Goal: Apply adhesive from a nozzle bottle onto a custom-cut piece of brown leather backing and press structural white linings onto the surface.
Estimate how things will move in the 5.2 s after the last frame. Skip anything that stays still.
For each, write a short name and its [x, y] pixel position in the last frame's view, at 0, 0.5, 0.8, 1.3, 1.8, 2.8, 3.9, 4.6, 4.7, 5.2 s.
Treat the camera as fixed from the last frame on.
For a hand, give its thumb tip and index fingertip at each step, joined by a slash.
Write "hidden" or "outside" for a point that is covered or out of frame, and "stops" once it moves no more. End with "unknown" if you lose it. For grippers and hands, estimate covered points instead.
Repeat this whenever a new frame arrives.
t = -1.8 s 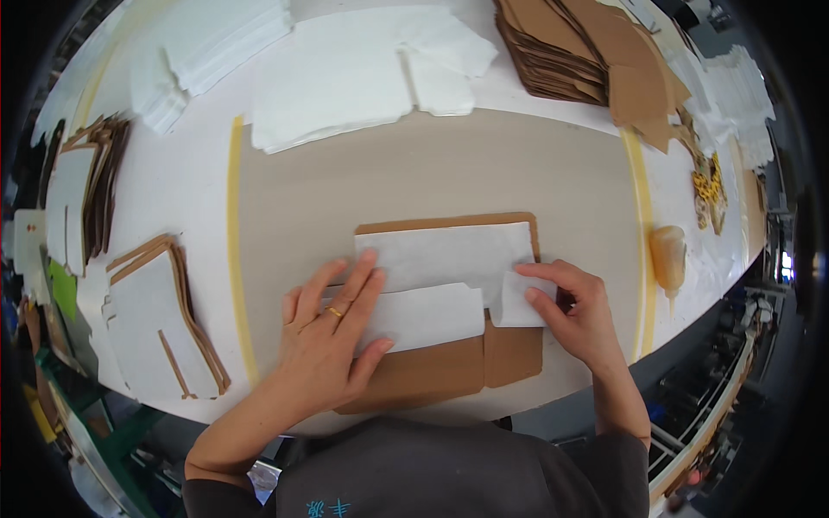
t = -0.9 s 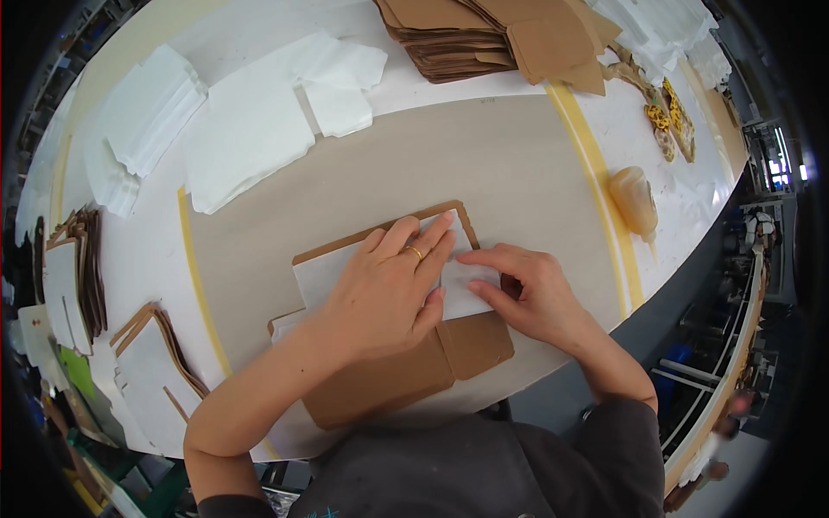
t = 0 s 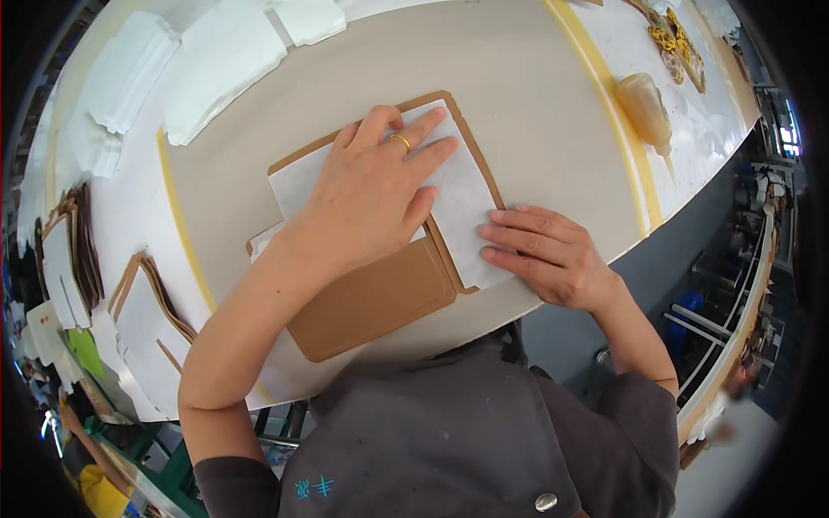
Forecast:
brown leather backing piece: [376, 227] [376, 227] [376, 227] [376, 227] [376, 227] [376, 227] [376, 227] [400, 197] [405, 193] [417, 183]
white lining sheet: [386, 201] [392, 205] [392, 205] [392, 205] [392, 205] [375, 216] [373, 235] [393, 202] [398, 198] [414, 184]
left hand: [423, 189]/[449, 144] [420, 194]/[446, 146] [418, 192]/[451, 144] [419, 190]/[451, 144] [440, 196]/[445, 140] [358, 291]/[349, 288] [353, 351]/[326, 265] [361, 336]/[302, 259] [365, 308]/[305, 227] [371, 236]/[325, 175]
right hand: [515, 259]/[495, 250] [506, 296]/[495, 269] [502, 321]/[491, 284] [481, 337]/[479, 283] [490, 342]/[485, 290] [448, 264]/[411, 188] [443, 352]/[364, 258] [357, 210]/[313, 144] [367, 198]/[326, 122] [502, 83]/[511, 39]

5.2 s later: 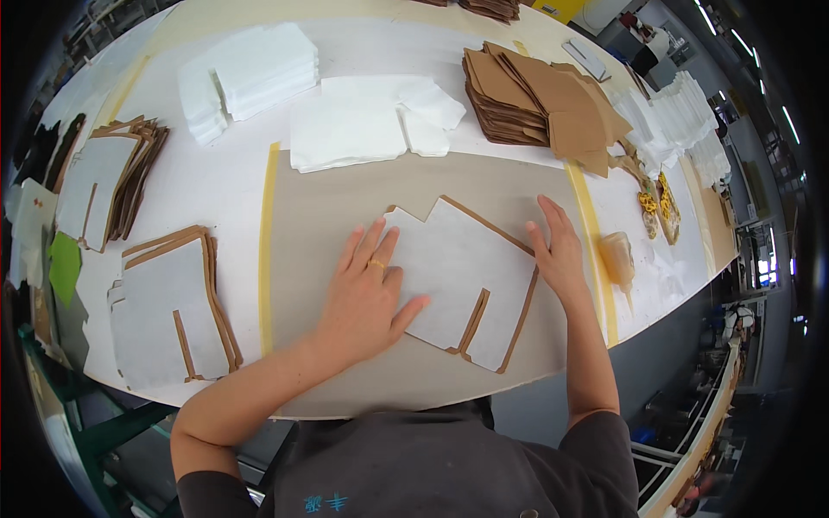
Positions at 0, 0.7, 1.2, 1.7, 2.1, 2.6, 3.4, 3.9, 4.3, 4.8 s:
brown leather backing piece: [461, 278] [453, 274] [318, 288] [158, 321] stops
white lining sheet: [461, 278] [455, 273] [315, 290] [158, 321] stops
brown leather backing piece: hidden hidden [469, 258] [469, 258] [469, 258] [461, 272] [402, 292] stops
glue bottle with nozzle: [617, 259] [617, 259] [617, 259] [617, 259] [617, 259] [617, 259] [624, 253] [628, 251] [592, 240] [547, 250]
left hand: [422, 304]/[405, 251] [448, 209]/[445, 201] [246, 248]/[240, 245] [119, 300]/[106, 280] [383, 345]/[383, 286] [412, 253]/[391, 220] [346, 264]/[329, 234] [180, 236]/[198, 204] [178, 241]/[185, 213] [186, 249]/[203, 210]
right hand: [527, 227]/[541, 197] [550, 247]/[553, 245] [443, 263]/[431, 241] [347, 309]/[344, 265] [435, 317]/[427, 268] [514, 243]/[524, 225] [597, 222]/[611, 210] [625, 248]/[625, 239] [581, 246]/[595, 219] [274, 266]/[254, 256]

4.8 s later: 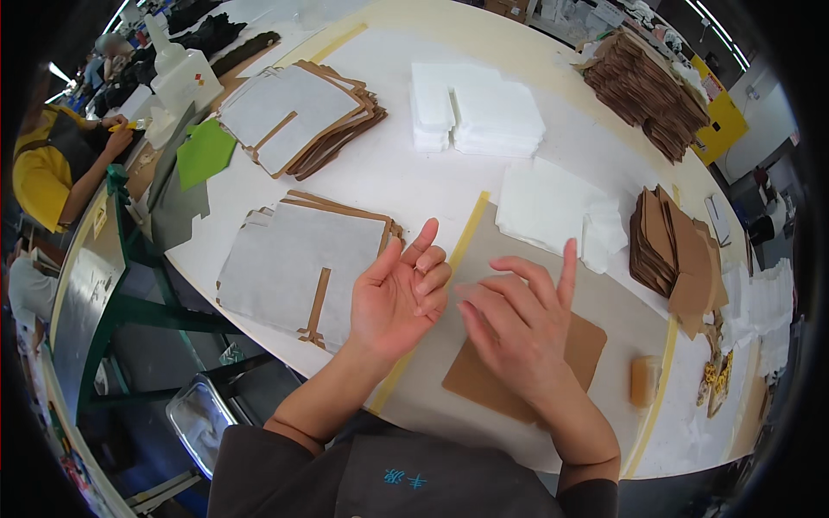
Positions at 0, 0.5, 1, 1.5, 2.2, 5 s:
left hand: [395, 241]/[435, 223] [381, 237]/[426, 216] [330, 236]/[417, 208] [339, 230]/[450, 227] [346, 228]/[438, 231] [390, 376]/[379, 332]
right hand: [477, 305]/[476, 293] [449, 272]/[454, 275] [451, 259]/[458, 260] [430, 276]/[423, 269] [427, 275]/[428, 277] unknown

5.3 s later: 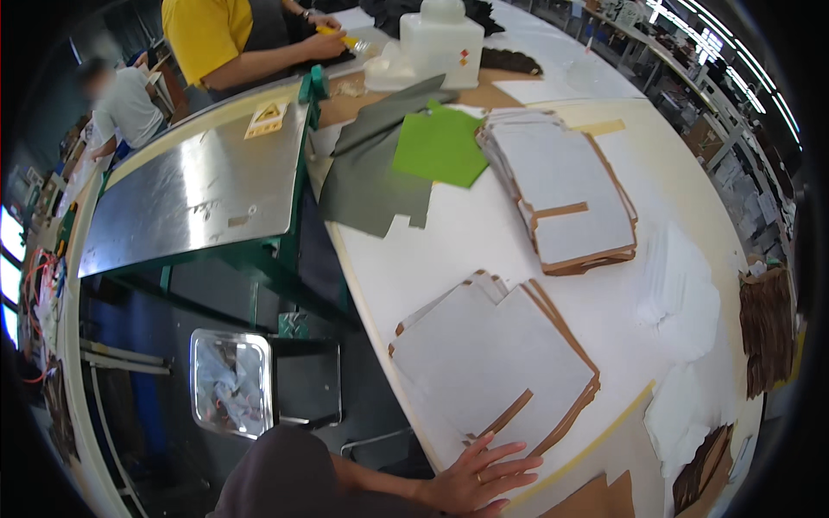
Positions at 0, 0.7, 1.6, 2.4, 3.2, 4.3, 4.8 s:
left hand: [506, 498]/[529, 471] [486, 467]/[519, 443] outside/[544, 513] outside/[519, 495] outside/[524, 493] outside/[527, 501] outside/[533, 507]

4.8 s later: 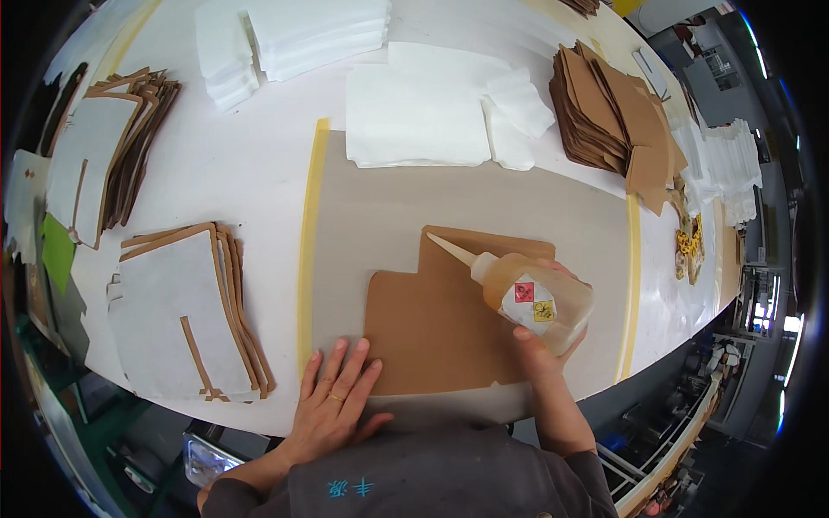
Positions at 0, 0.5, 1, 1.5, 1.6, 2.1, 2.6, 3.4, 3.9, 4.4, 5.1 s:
glue bottle with nozzle: [534, 299] [516, 332] [503, 350] [629, 258] [640, 257] [630, 243] [611, 353] [612, 311] [607, 336] [594, 335] [530, 418]
left hand: [385, 417]/[374, 364] [386, 414]/[371, 361] [333, 402]/[324, 372] [328, 407]/[321, 385] [326, 409]/[317, 384] [317, 401]/[309, 375] [314, 400]/[303, 372] [320, 398]/[314, 373] [321, 399]/[319, 373] [323, 399]/[323, 375] [335, 406]/[337, 384]
right hand: [508, 325]/[558, 275] [488, 372]/[540, 298] [491, 391]/[518, 299] [655, 277]/[630, 236] [660, 275]/[647, 240] [639, 248]/[634, 224] [619, 368]/[622, 333] [625, 335]/[625, 278] [630, 351]/[609, 306] [594, 358]/[608, 307] [518, 448]/[543, 380]

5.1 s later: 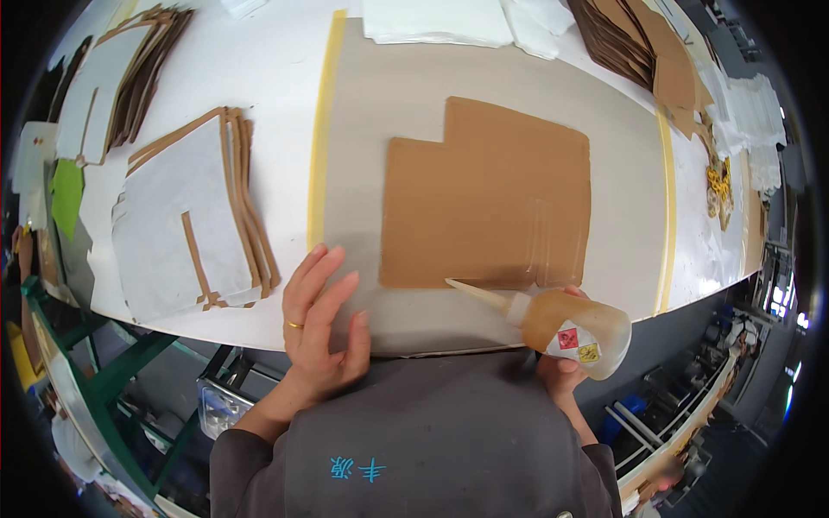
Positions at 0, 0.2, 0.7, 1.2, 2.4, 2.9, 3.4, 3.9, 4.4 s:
glue bottle with nozzle: [573, 332] [529, 325] [678, 232] [702, 227] stops
white lining sheet: [453, 16] [453, 16] [453, 16] [453, 16] [463, 17] outside outside [451, 21] [444, 21]
right hand: [562, 366]/[583, 290] [516, 370]/[545, 272] [664, 239]/[689, 222] [491, 65]/[498, 52] outside outside outside [528, 51]/[530, 49] [506, 44]/[522, 42]

